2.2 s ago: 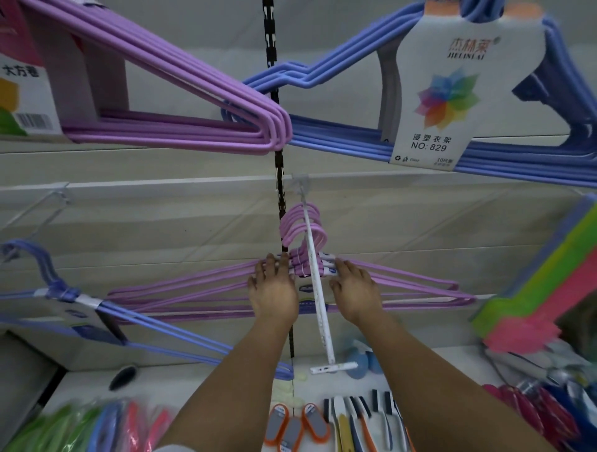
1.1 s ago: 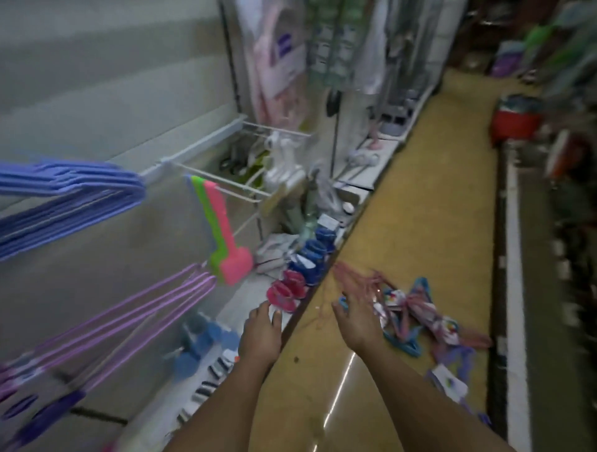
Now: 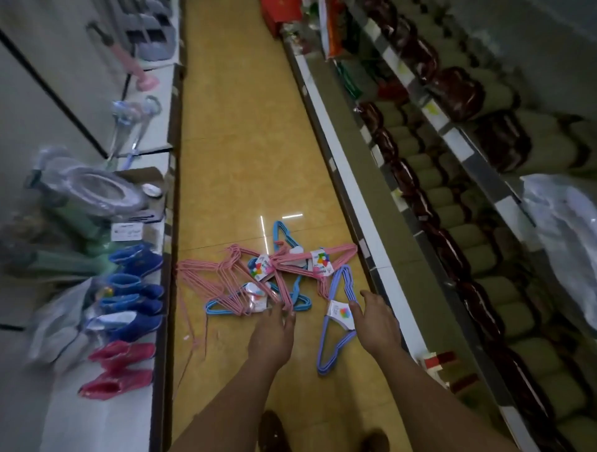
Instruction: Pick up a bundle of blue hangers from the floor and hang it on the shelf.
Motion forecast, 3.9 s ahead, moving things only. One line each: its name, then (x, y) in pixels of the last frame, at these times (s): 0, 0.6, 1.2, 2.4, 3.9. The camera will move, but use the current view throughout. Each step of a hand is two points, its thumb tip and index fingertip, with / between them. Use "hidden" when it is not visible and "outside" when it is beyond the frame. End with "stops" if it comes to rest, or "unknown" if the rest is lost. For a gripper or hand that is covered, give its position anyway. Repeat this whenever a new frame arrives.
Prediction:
periwinkle blue hanger bundle: (340, 314) (340, 314) (343, 313) (340, 309) (71, 159)
left hand: (292, 308)/(284, 298) (324, 319)/(316, 311) (330, 324)/(323, 315) (324, 322)/(320, 323) outside
right hand: (351, 298)/(361, 288) (353, 316)/(360, 312) (351, 324)/(364, 322) (347, 319)/(345, 321) (94, 35)/(67, 34)

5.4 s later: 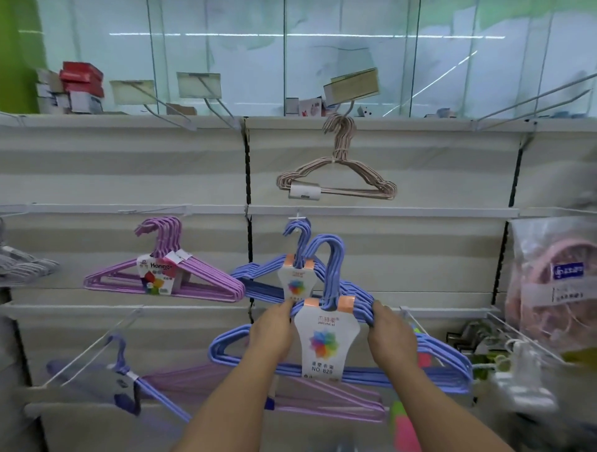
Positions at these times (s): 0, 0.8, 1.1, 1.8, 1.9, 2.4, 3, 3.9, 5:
periwinkle blue hanger bundle: (325, 343) (307, 293) (293, 297) (302, 305) (302, 304) (300, 303) (307, 301) (296, 296) (305, 299)
purple hanger bundle with colorful label: (157, 276) (157, 276) (157, 276) (157, 276) (157, 276) (157, 276) (153, 268) (171, 271) (171, 271)
left hand: (286, 316)/(296, 298) (278, 268)/(285, 251) (261, 274)/(268, 257) (293, 276)/(282, 267) (293, 277)/(283, 268) (263, 269)/(263, 268) (236, 286)/(226, 302) (261, 287)/(259, 262) (288, 277)/(276, 270)
right hand: (379, 321)/(374, 315) (350, 279)/(347, 276) (336, 285)/(333, 281) (330, 285)/(334, 269) (321, 278)/(328, 266) (311, 274)/(319, 269) (318, 274)/(327, 273) (306, 273)/(324, 267) (325, 275)/(337, 267)

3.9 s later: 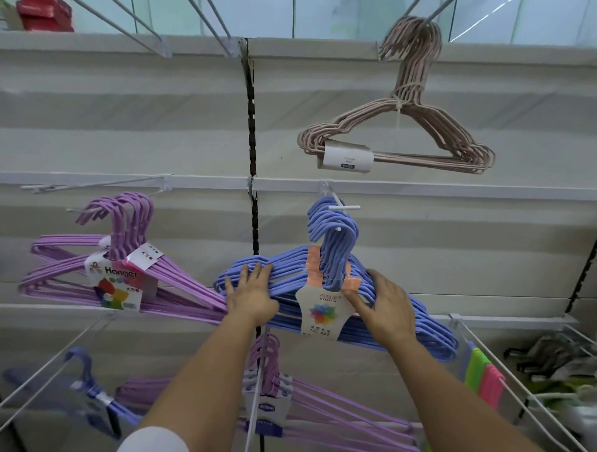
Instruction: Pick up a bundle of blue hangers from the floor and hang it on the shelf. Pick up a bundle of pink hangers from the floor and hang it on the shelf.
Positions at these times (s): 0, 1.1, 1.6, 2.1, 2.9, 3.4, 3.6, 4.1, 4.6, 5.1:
periwinkle blue hanger bundle: (324, 312) (337, 318) (336, 318) (345, 312) stops
left hand: (273, 299)/(270, 261) (316, 290)/(296, 275) (313, 316)/(290, 295) (386, 418)/(370, 393) outside unknown
right hand: (347, 288)/(366, 272) (374, 289)/(387, 273) (397, 316)/(416, 291) outside/(485, 444) unknown

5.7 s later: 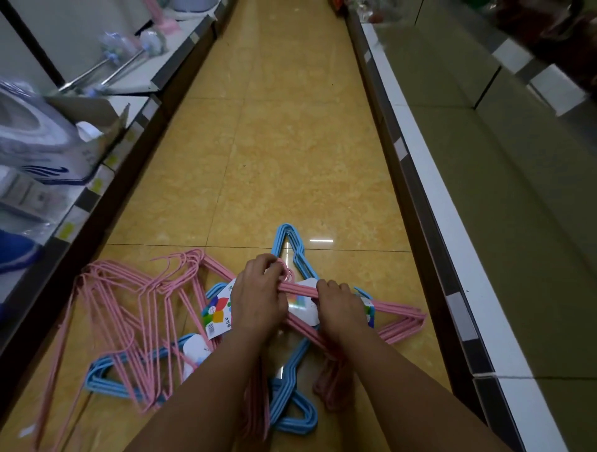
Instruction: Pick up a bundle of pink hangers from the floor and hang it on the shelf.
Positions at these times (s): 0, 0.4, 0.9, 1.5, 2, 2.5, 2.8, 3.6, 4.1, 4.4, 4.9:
pink hanger bundle with label: (338, 314) (350, 312) (375, 232) hidden hidden hidden hidden hidden hidden hidden hidden
left hand: (277, 295)/(281, 275) (259, 261)/(245, 231) (170, 245)/(140, 197) unknown
right hand: (319, 297)/(320, 285) (354, 285)/(348, 279) (450, 141)/(428, 149) unknown

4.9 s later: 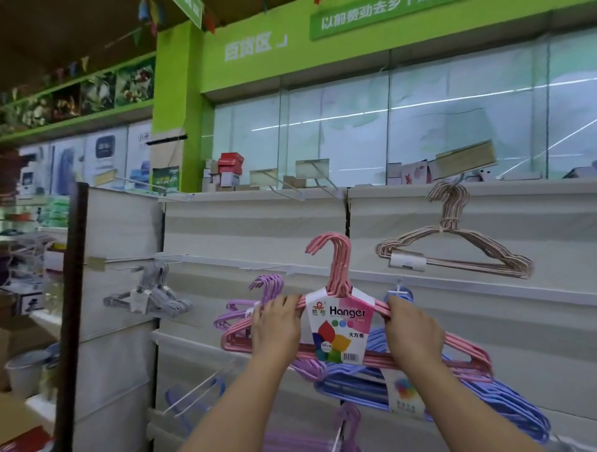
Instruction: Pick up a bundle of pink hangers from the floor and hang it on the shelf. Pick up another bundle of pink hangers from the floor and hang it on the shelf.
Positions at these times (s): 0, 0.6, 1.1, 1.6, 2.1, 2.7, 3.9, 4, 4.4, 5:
pink hanger bundle with label: (340, 327) (332, 271) (339, 242) (330, 230) (322, 237) (326, 242) stops
left hand: (296, 302)/(299, 292) (294, 246)/(299, 239) (305, 218)/(309, 217) (300, 208)/(304, 207) (292, 217)/(296, 217) (299, 225)/(302, 228) (300, 257)/(293, 246) (303, 261)/(297, 252) (293, 315)/(291, 307) outside
right hand: (399, 314)/(391, 312) (376, 264)/(373, 263) (373, 238)/(373, 238) (364, 224)/(361, 226) (350, 227)/(350, 231) (347, 227)/(350, 232) (357, 254)/(371, 238) (351, 259)/(363, 245) (321, 324)/(335, 315) outside

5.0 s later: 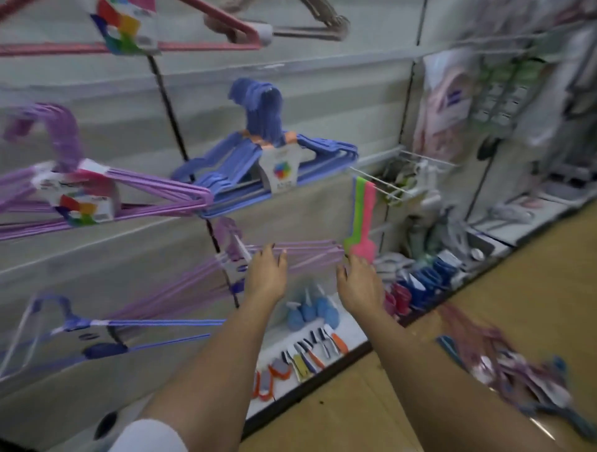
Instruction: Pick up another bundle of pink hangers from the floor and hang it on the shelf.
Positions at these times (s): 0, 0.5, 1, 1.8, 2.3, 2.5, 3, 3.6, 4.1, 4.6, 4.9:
pink hanger bundle with label: (499, 368) (499, 368) (499, 368) (499, 368) (499, 368) (499, 368) (508, 365) (512, 363) (525, 363) (543, 355) (550, 366)
left hand: (282, 250)/(271, 244) (486, 312)/(470, 306) outside/(584, 331) (563, 302)/(549, 301) (525, 345)/(518, 349) (520, 359)/(516, 363) (512, 370)/(514, 373) (509, 360)/(512, 362) (518, 358)/(517, 353) (537, 339)/(537, 333) (540, 342)/(538, 340)
right hand: (342, 265)/(347, 255) (542, 343)/(552, 345) outside outside (559, 359)/(563, 367) (541, 368)/(543, 376) (514, 367)/(526, 378) (523, 375)/(528, 380) (542, 370)/(541, 376) (562, 356)/(568, 360) (574, 367)/(573, 375)

